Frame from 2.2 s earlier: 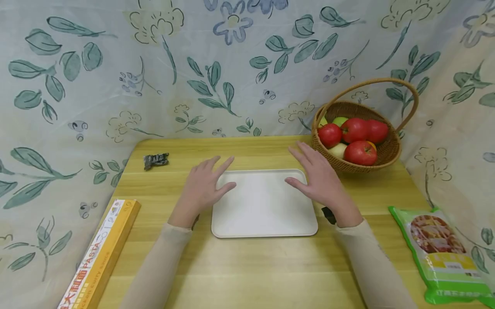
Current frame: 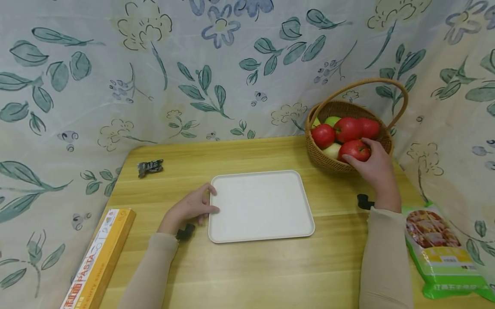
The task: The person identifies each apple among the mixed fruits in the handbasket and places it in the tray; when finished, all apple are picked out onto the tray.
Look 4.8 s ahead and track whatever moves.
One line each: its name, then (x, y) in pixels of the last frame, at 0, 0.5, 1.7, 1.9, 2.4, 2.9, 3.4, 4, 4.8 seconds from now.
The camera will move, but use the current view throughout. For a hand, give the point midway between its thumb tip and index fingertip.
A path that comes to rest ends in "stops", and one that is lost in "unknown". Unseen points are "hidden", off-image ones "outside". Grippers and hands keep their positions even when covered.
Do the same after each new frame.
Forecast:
red apple: (355, 151) (355, 152) (327, 146) (299, 155) (238, 174) (226, 183) stops
right hand: (359, 146) (359, 146) (327, 142) (298, 152) (237, 173) (225, 183) (224, 183) (257, 150) (355, 115)

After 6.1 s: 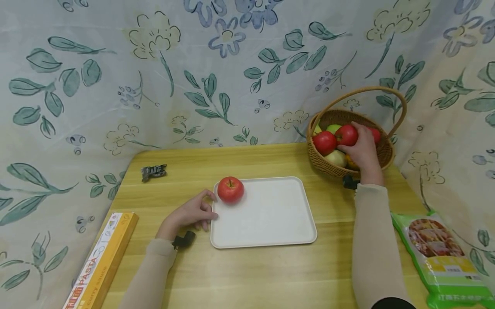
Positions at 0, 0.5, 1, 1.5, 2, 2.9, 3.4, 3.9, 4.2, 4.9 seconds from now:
red apple: (347, 136) (348, 135) (351, 134) (349, 135) (323, 148) (293, 183) (290, 187) stops
right hand: (352, 133) (352, 133) (357, 130) (355, 128) (330, 145) (300, 179) (296, 183) (294, 182) (294, 181) (315, 157)

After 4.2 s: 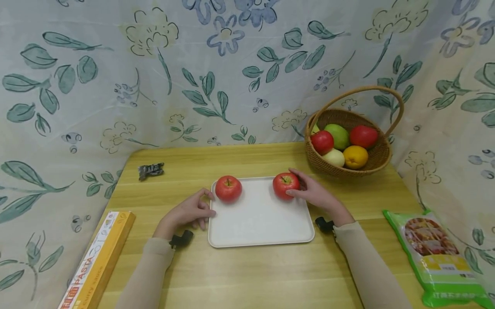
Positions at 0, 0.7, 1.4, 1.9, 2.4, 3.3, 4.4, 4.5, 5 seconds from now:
red apple: (322, 142) (322, 142) (322, 142) (322, 142) (322, 142) (322, 141) (330, 139) (331, 139) (306, 151)
right hand: (292, 180) (314, 156) (336, 128) (330, 129) (326, 132) (327, 135) (334, 133) (335, 133) (310, 146)

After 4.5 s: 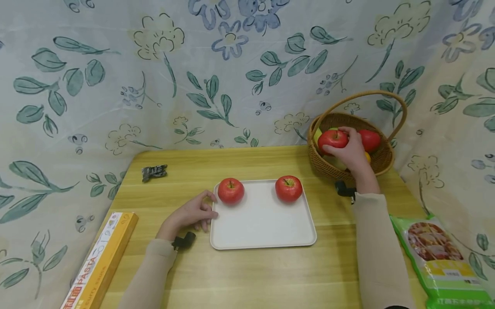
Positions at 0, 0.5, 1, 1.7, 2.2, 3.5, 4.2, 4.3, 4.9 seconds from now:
red apple: (333, 142) (309, 154) (256, 201) (235, 230) stops
right hand: (337, 136) (312, 149) (257, 200) (232, 232) (241, 216) (387, 109) (375, 120) (374, 121) (369, 125)

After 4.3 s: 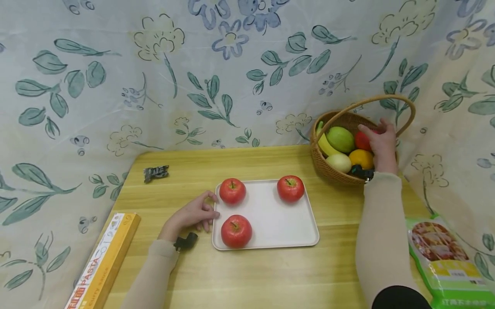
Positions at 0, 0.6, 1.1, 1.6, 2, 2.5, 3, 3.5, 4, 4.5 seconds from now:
red apple: (365, 140) (366, 139) (363, 141) (362, 141) (361, 140) (363, 134) (371, 123) (355, 139) (311, 183) (298, 217)
right hand: (377, 120) (371, 124) (368, 126) (367, 128) (365, 129) (366, 123) (374, 111) (355, 131) (310, 180) (296, 217)

